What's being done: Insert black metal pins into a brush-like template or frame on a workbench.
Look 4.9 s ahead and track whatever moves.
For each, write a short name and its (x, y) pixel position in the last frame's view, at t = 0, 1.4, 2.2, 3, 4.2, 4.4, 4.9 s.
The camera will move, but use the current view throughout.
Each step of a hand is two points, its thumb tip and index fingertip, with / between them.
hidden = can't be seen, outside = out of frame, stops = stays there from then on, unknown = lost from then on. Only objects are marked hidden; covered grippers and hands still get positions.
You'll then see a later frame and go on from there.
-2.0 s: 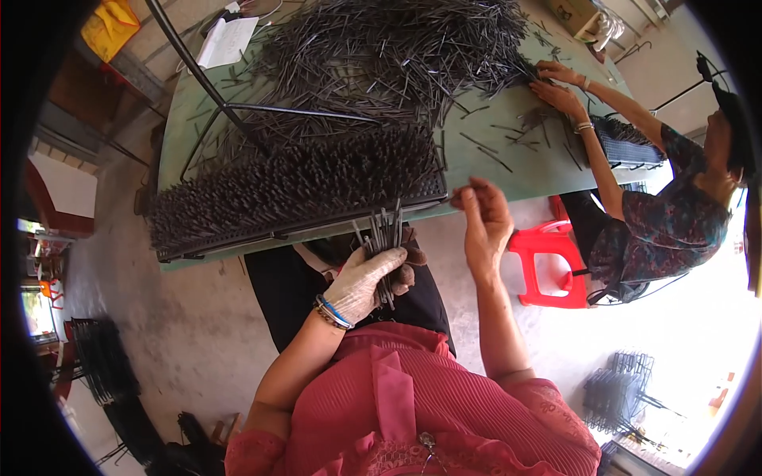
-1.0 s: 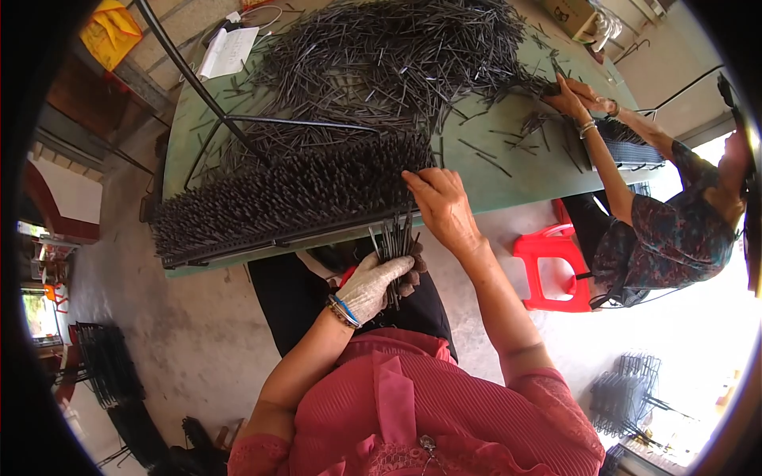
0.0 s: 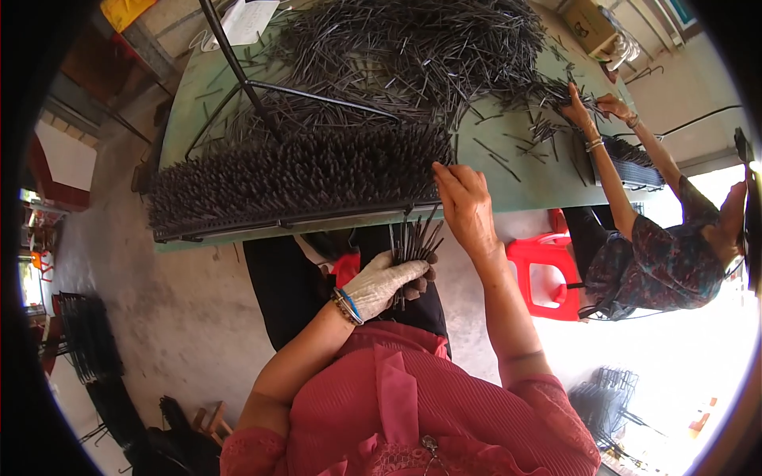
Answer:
bunch of black metal pins: (410, 250) (416, 232) (409, 237) stops
left hand: (423, 263)/(432, 263) (429, 245)/(435, 243) (422, 245)/(429, 242) (431, 250)/(437, 244) unknown
right hand: (440, 183)/(437, 164) (459, 163)/(475, 138) (460, 183)/(468, 167) (474, 160)/(474, 155) (439, 184)/(439, 169) (445, 181)/(444, 169) (444, 177)/(447, 166)

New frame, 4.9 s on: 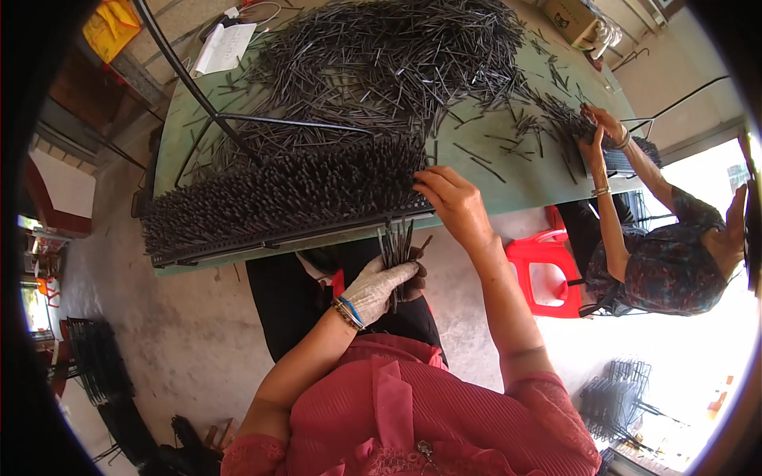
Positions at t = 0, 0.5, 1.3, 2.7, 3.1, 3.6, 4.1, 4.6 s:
single black metal pin: hidden hidden hidden hidden (415, 232) (444, 184) (429, 175) hidden
right hand: (420, 188)/(422, 176) (422, 188)/(421, 172) (421, 222)/(416, 226) (409, 206)/(408, 192) (418, 224)/(418, 222) (453, 174)/(456, 165) (435, 180)/(437, 170) (430, 190)/(428, 176)

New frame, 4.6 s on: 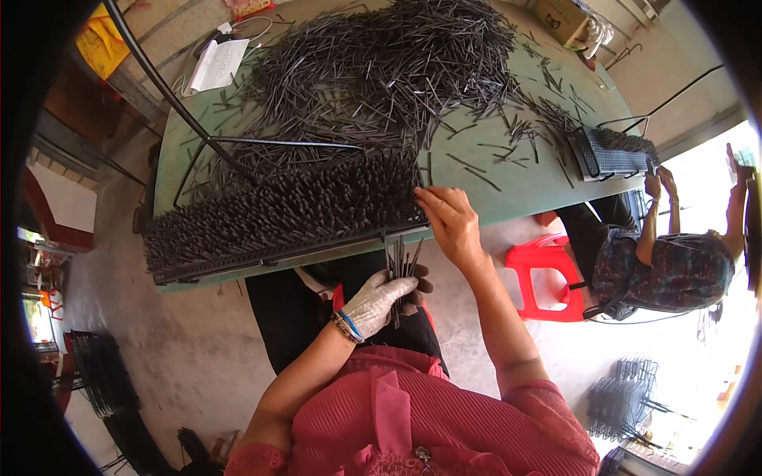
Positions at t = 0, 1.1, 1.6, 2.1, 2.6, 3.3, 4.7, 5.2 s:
bunch of black metal pins: (401, 267) (390, 285) (381, 280) (383, 277) (386, 273) (391, 272) (402, 266) (393, 268)
single black metal pin: hidden (419, 276) (435, 213) (421, 192) hidden hidden hidden hidden
single black metal pin: hidden hidden hidden hidden hidden hidden (408, 253) (445, 153)
left hand: (412, 280)/(424, 274) (405, 297)/(412, 296) (397, 292)/(404, 290) (397, 292)/(407, 287) (398, 289)/(409, 286) (402, 286)/(415, 283) (407, 275)/(409, 286) (401, 276)/(410, 274)
right hand: (424, 203)/(421, 188) (422, 261)/(421, 263) (443, 204)/(446, 197) (427, 195)/(428, 188) (421, 204)/(423, 191) (421, 204)/(422, 191) (414, 251)/(409, 247) (468, 148)/(469, 141)

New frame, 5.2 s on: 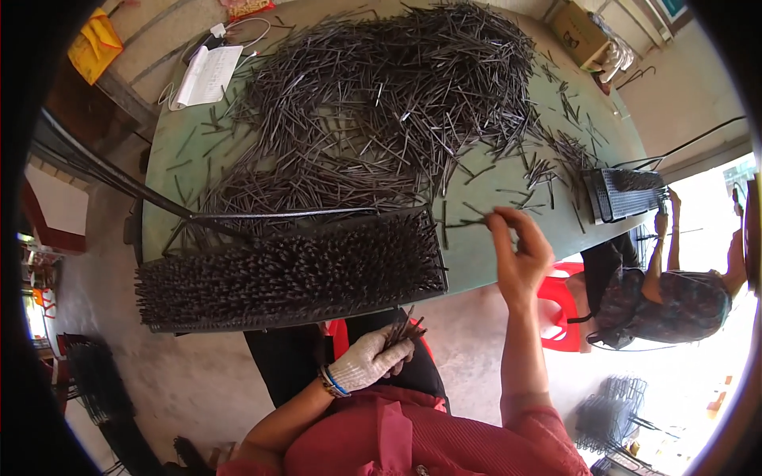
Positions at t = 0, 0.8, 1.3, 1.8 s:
bunch of black metal pins: (402, 334) (310, 353) (155, 318) hidden
single black metal pin: (469, 223) (442, 212) hidden hidden
left hand: (412, 345)/(420, 338) (326, 367)/(336, 366) (171, 327)/(179, 316) (179, 134)/(189, 142)
right hand: (494, 219)/(497, 211) (453, 208)/(456, 199) (447, 212)/(446, 203) (404, 133)/(410, 123)

